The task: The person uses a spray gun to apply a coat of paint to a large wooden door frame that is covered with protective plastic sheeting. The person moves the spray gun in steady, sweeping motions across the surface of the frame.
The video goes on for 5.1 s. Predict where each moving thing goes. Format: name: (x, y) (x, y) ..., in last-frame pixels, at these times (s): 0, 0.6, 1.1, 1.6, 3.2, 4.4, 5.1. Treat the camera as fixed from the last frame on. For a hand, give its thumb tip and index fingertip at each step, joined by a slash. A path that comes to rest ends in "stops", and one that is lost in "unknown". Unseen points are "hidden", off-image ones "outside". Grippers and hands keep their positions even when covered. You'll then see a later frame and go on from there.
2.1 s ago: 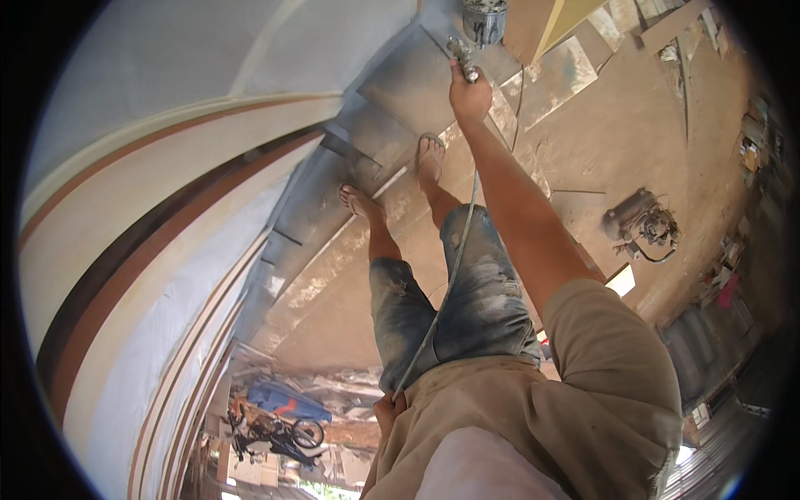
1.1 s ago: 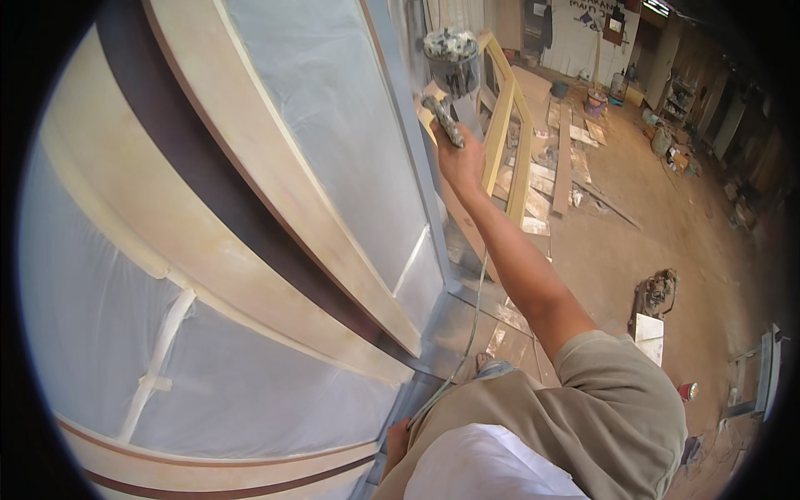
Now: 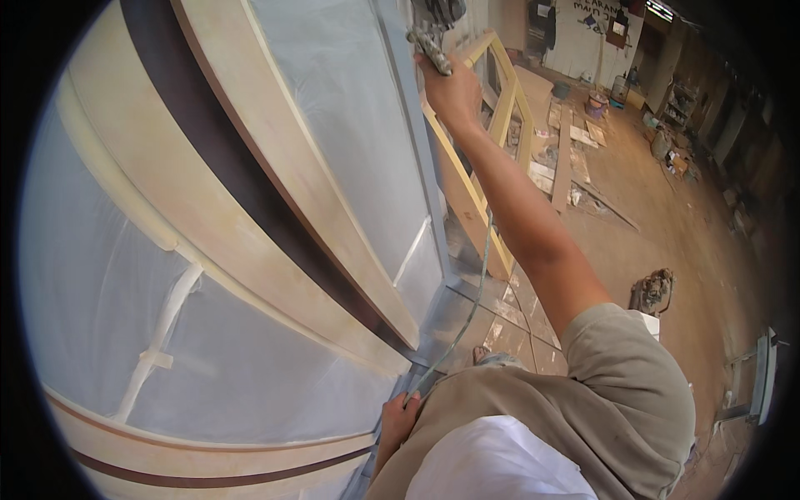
metal spray gun with paint cup: (432, 35) (475, 196) (515, 129) (451, 10) (436, 254) (430, 222) (443, 40)
thin green air hose: (478, 300) (482, 367) (502, 263) (507, 222) (546, 294) (540, 289) (511, 248)
left hand: (418, 395)/(410, 405) (437, 399)/(426, 410) (494, 356)/(488, 366) (534, 333)/(533, 347) (586, 355)/(589, 367) (571, 355)/(572, 364) (536, 351)/(536, 359)
right hand: (419, 57)/(437, 72) (475, 220)/(485, 222) (511, 151)/(506, 155) (464, 26)/(459, 48) (451, 260)/(449, 262) (447, 231)/(447, 234) (452, 58)/(458, 77)

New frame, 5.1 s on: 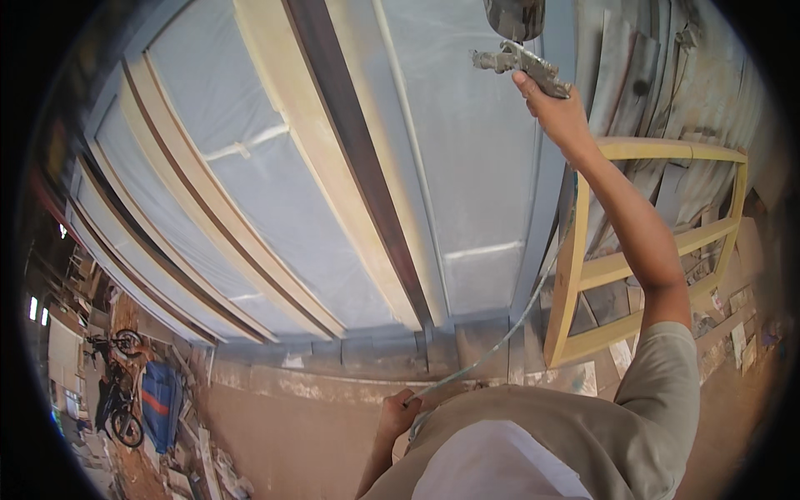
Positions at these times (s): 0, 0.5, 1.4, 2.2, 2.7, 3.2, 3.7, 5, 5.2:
metal spray gun with paint cup: (516, 52) outside (499, 214) (479, 328) (476, 299) (468, 182) outside (441, 217) (451, 257)
thin green air hose: (519, 322) (506, 286) (474, 411) (466, 437) (455, 425) (454, 395) (466, 342) (430, 419) (428, 426)
left hand: (420, 397)/(416, 402) (404, 398)/(403, 400) (382, 433)/(377, 434) (400, 473)/(395, 478) (391, 464)/(384, 469) (361, 419)/(357, 421) (354, 404)/(346, 407) (341, 434)/(336, 436) (343, 447)/(338, 448)

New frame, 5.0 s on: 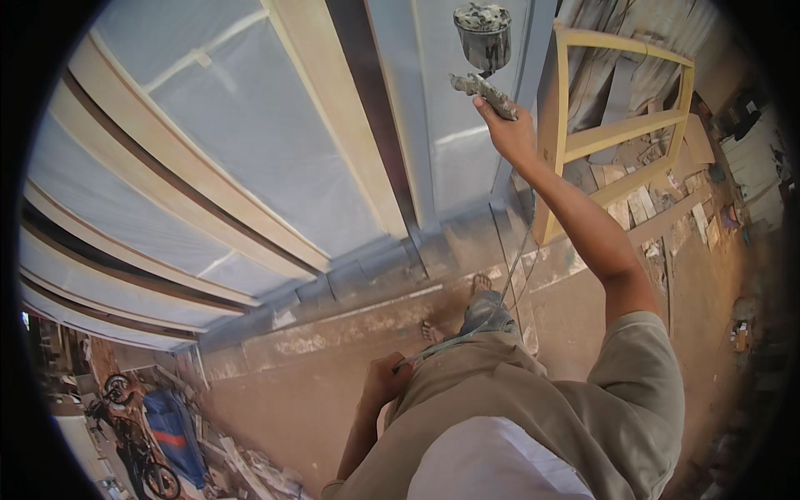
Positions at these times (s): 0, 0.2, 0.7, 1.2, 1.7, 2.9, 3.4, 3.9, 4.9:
metal spray gun with paint cup: (482, 77) (475, 127) (465, 198) (458, 227) (483, 140) (469, 138) outside (471, 7) (451, 163)
thin green air hose: (500, 302) (497, 313) (500, 332) (509, 339) (500, 292) (510, 267) (516, 167) (465, 125) (467, 334)
left hand: (410, 362)/(404, 368) (418, 376)/(411, 381) (439, 398)/(432, 408) (460, 402)/(453, 413) (447, 355)/(438, 365) (435, 309)/(427, 315) (421, 298)/(414, 308) (385, 302)/(381, 307) (381, 399)/(373, 405)
right hand: (473, 100)/(484, 109) (470, 150)/(482, 162) (461, 215)/(470, 222) (453, 238)/(463, 244) (478, 162)/(482, 169) (477, 156)/(479, 154) outside unknown

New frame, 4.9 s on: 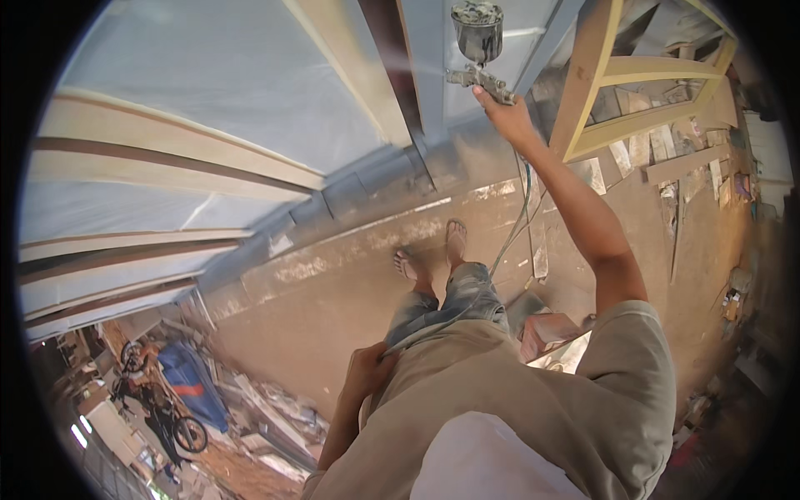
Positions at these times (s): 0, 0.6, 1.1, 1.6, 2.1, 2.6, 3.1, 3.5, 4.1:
metal spray gun with paint cup: (479, 67) (460, 129) (457, 123) (499, 17) hidden hidden outside (429, 122) (429, 161)
thin green air hose: (490, 275) (486, 273) (488, 266) (470, 263) (447, 222) (433, 176) (402, 288) (380, 303) (390, 304)
left hand: (396, 352)/(388, 357) (439, 359)/(431, 373) (425, 359)/(417, 372) (364, 332)/(357, 334) (305, 315)/(299, 314) (290, 307)/(284, 307) (289, 328)/(286, 326) (303, 352)/(299, 355) (328, 361)/(320, 371)
right hand: (475, 88)/(485, 104) (455, 142)/(465, 148) (455, 138)/(464, 144) (483, 59)/(496, 82) unknown

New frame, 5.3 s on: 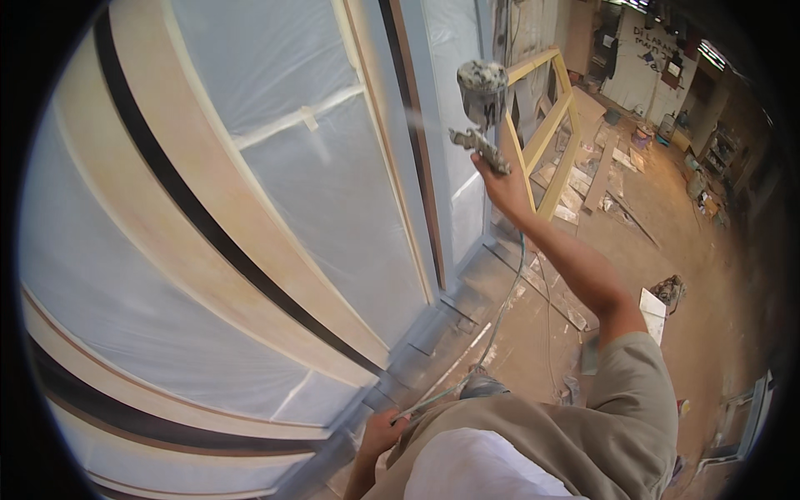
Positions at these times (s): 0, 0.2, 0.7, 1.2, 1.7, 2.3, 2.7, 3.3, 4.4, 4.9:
metal spray gun with paint cup: (480, 130) (488, 58) outside (451, 9) (461, 200) (464, 290) (463, 309) (459, 259) outside (369, 60)
thin green air hose: (499, 319) (498, 312) (474, 240) (473, 306) (469, 387) (471, 418) (478, 422) (477, 373) (421, 279) (413, 332)
left hand: (409, 417)/(398, 423) (401, 411)/(389, 417) (393, 405)/(383, 412) (380, 417)/(370, 423) (393, 446)/(382, 450) (428, 475)/(420, 486) (444, 479)/(437, 491) (403, 461)/(394, 471) (349, 425)/(345, 429) (340, 439)/(333, 444)
right hand: (473, 158)/(482, 163) (476, 88)/(485, 93) outside (429, 29)/(447, 40) (449, 222)/(460, 229) (457, 303)/(465, 309) (456, 319)/(466, 325) (451, 277)/(461, 286) outside (349, 77)/(375, 91)

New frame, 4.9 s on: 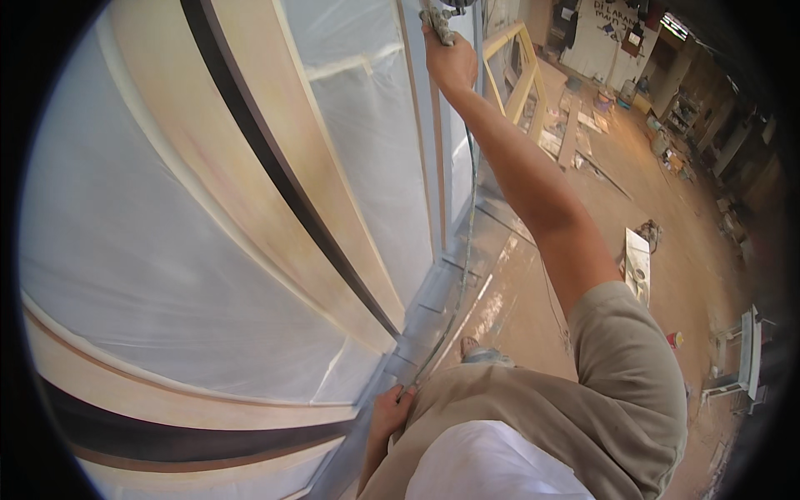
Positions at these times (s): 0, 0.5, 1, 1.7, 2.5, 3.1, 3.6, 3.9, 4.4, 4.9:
metal spray gun with paint cup: (440, 19) (448, 162) (451, 235) (454, 250) (549, 116) (492, 129) outside outside (444, 27) (416, 192)
thin green air hose: (466, 262) (465, 335) (466, 374) (469, 377) (477, 323) (549, 246) (482, 174) (453, 176) (510, 231) (533, 272)
left hand: (412, 390)/(403, 399) (426, 421)/(417, 429) (446, 439)/(442, 454) (455, 442)/(454, 457) (430, 383)/(419, 392) (500, 326)/(492, 334) (513, 313)/(509, 328) (515, 313)/(511, 328) (529, 330)/(527, 342) (553, 352)/(552, 362)
right hand: (425, 28)/(438, 45) (436, 177)/(447, 191) (442, 246)/(450, 255) (445, 260)/(453, 267) (533, 137)/(530, 146) (510, 144)/(511, 154) outside outside (449, 38)/(449, 60) (429, 203)/(436, 212)

